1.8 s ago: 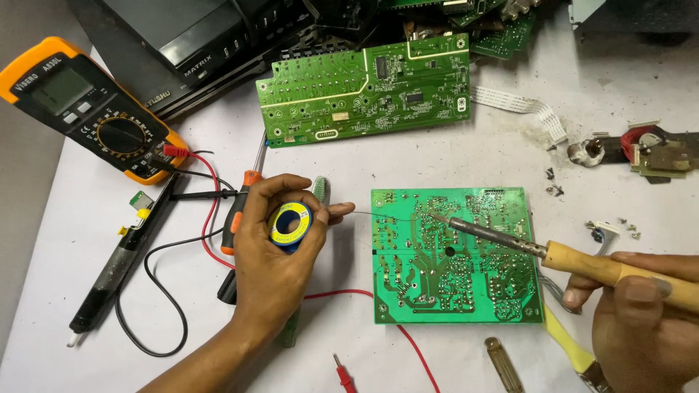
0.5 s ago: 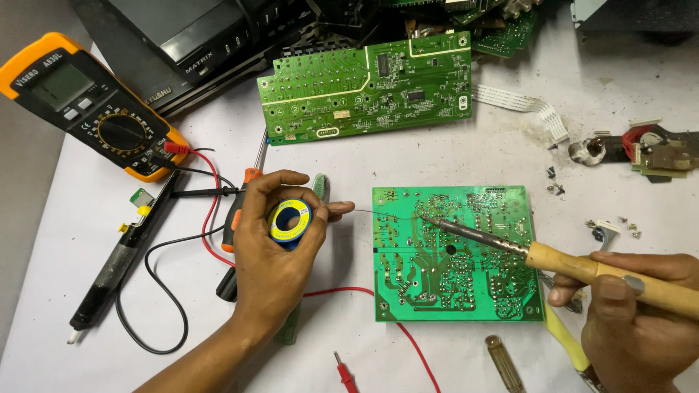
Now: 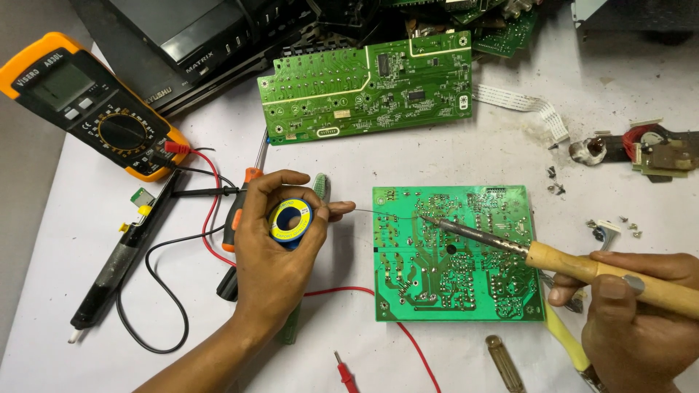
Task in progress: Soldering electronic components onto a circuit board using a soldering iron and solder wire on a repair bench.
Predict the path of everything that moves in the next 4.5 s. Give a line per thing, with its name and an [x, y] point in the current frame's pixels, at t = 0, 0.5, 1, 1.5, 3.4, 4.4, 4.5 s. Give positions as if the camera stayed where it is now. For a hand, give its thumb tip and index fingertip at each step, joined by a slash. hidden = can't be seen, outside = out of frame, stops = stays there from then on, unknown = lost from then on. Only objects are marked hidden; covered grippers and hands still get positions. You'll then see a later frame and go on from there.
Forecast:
soldering iron with wooden handle: [545, 258] [547, 256] [545, 254] [548, 245] hidden [559, 254] [554, 256]
blue and yellow solder wire spool: [291, 221] [289, 220] [289, 220] [289, 220] [273, 235] [293, 231] [292, 230]
left hand: [323, 207]/[302, 187] [323, 207]/[303, 186] [325, 206]/[302, 186] [323, 206]/[301, 185] [313, 216]/[289, 198] [329, 216]/[307, 197] [327, 216]/[306, 196]
right hand: [615, 266]/[607, 258] [617, 265]/[609, 257] [611, 257]/[607, 254] [611, 246]/[607, 250] unknown

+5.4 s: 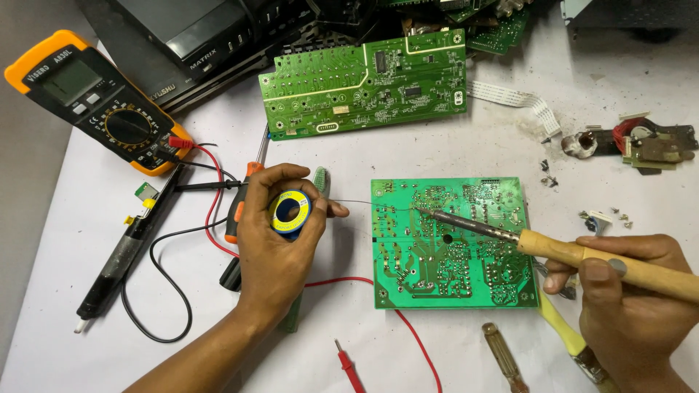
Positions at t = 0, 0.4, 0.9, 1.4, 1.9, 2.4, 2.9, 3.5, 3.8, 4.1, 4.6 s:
soldering iron with wooden handle: [536, 245] [534, 245] [535, 245] [535, 244] [536, 243] [551, 239] [573, 234] [574, 231] [575, 232] [578, 232] [594, 229]
right hand: [597, 248]/[595, 248] [594, 254]/[591, 247] [592, 255]/[588, 247] [593, 253]/[593, 249] [596, 249]/[595, 247] [622, 244]/[611, 241] [657, 235]/[622, 241] [655, 232]/[624, 238] [654, 233]/[629, 238] [663, 232]/[628, 240] [681, 235]/[647, 232]

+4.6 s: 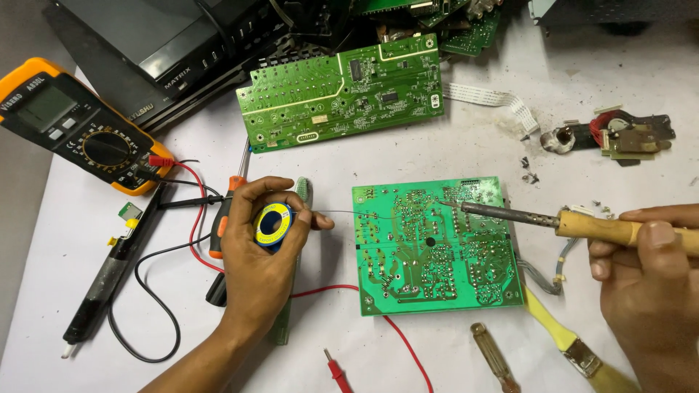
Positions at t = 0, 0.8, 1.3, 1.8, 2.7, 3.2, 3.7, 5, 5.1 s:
soldering iron with wooden handle: [575, 225] [578, 222] [573, 223] [575, 221] [578, 222] [549, 220] [546, 226] [534, 233] [533, 233]
blue and yellow solder wire spool: [272, 225] [272, 225] [272, 225] [271, 224] [271, 225] [277, 211] [291, 210] stops
left hand: [306, 209]/[287, 190] [305, 210]/[286, 189] [306, 211]/[287, 190] [304, 210]/[286, 189] [306, 209]/[287, 190] [312, 194]/[291, 176] [325, 196]/[307, 178] stops
right hand: [658, 226]/[626, 225] [660, 224]/[637, 221] [655, 222]/[632, 225] [658, 222]/[636, 223] [660, 229]/[640, 225] [618, 227]/[608, 220] [615, 226]/[610, 225] [589, 238]/[591, 235] [587, 237]/[589, 237]

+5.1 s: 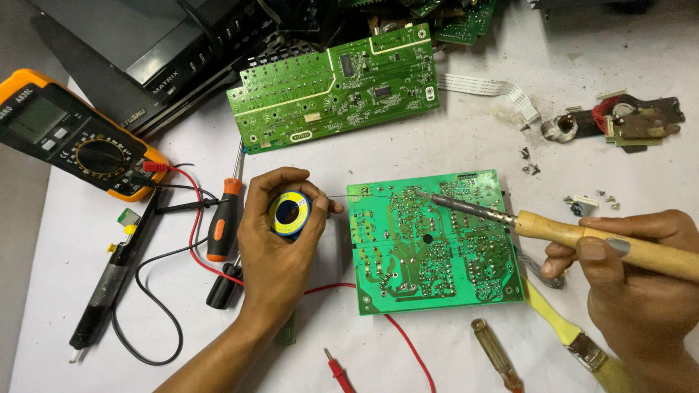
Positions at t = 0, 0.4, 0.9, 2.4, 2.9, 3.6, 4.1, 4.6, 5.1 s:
soldering iron with wooden handle: [533, 226] [530, 226] [530, 227] [531, 227] [539, 224] [532, 226] [531, 226] [539, 222] [557, 220]
right hand: [589, 229]/[591, 229] [584, 227]/[579, 233] [585, 232]/[586, 232] [584, 231]/[583, 230] [600, 226]/[603, 224] [585, 230]/[586, 228] [587, 230]/[587, 227] [603, 228]/[604, 222] [641, 226]/[613, 235]

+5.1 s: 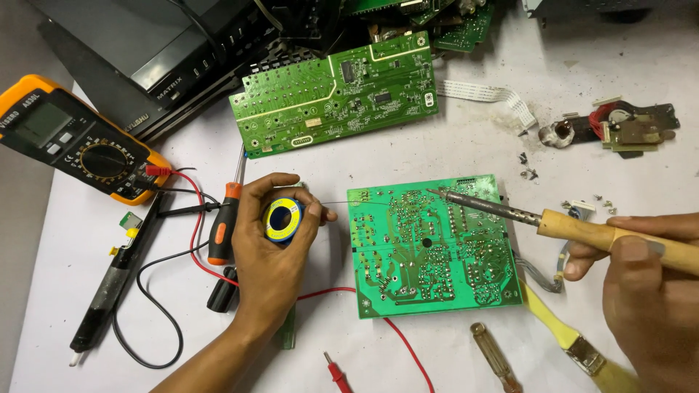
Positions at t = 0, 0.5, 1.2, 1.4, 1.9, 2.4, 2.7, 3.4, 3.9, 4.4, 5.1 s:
soldering iron with wooden handle: [556, 225] [576, 212] [552, 219] [545, 220] [559, 174] [582, 180] [558, 199] [563, 148] [636, 173] [647, 206] [582, 247]
blue and yellow solder wire spool: [282, 219] [271, 224] [271, 226] [276, 224] [304, 225] [301, 245] [298, 253] [331, 285] [286, 248] [275, 230] [276, 231]
square bright green circuit board: [431, 247] [431, 247] [431, 247] [431, 247] [431, 247] [435, 257] [444, 268] [449, 256] [451, 249] stops
left hand: [315, 203]/[293, 185] [303, 209]/[281, 190] [303, 211]/[283, 192] [308, 208]/[290, 193] [337, 212]/[329, 196] [336, 233]/[327, 213] [333, 241]/[318, 214] [362, 287]/[354, 240] [324, 242]/[304, 201] [311, 230]/[294, 186] [309, 232]/[292, 188]
right hand: [638, 231]/[612, 240] [665, 224]/[639, 219] [627, 221]/[618, 217] [613, 226]/[605, 221] [613, 223]/[602, 182] [625, 243]/[616, 204] [530, 315]/[541, 252] [514, 222]/[541, 188] [677, 239]/[622, 200] [644, 237]/[661, 227] [623, 274]/[620, 267]

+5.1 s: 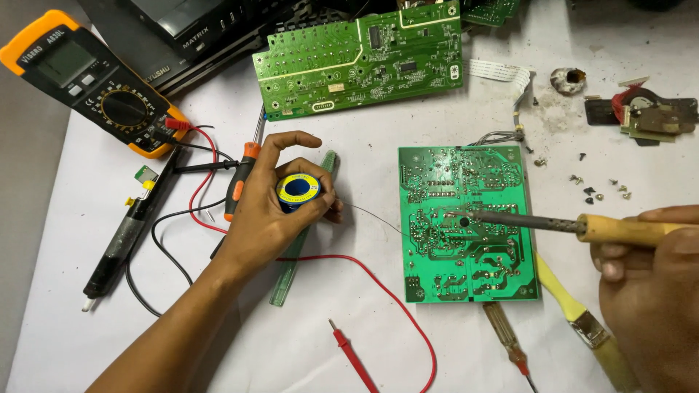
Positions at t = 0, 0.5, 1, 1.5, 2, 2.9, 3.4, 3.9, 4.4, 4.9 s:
soldering iron with wooden handle: [596, 229] [564, 254] [554, 259] stops
right hand: [636, 257]/[633, 250] [633, 260]/[625, 250] [616, 262]/[610, 255] [612, 261]/[606, 254] [610, 261]/[607, 254] [621, 268]/[615, 255] [618, 265]/[615, 255] [617, 265]/[612, 255] stops

